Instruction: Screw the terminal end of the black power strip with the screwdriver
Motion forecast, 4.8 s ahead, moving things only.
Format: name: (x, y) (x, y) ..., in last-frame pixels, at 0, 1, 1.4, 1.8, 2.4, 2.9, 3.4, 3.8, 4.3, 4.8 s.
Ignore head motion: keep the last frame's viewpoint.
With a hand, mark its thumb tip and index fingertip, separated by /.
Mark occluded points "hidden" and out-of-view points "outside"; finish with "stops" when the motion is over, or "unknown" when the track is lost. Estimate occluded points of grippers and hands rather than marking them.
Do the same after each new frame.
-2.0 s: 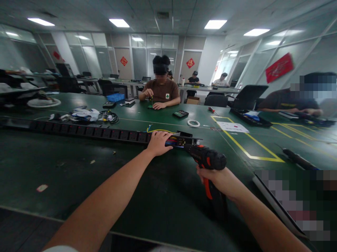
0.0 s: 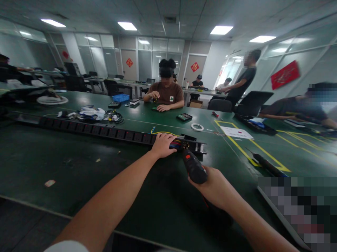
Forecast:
black and orange cordless screwdriver: (197, 174) (213, 170) stops
right hand: (190, 176)/(193, 179) (202, 175)/(203, 177) stops

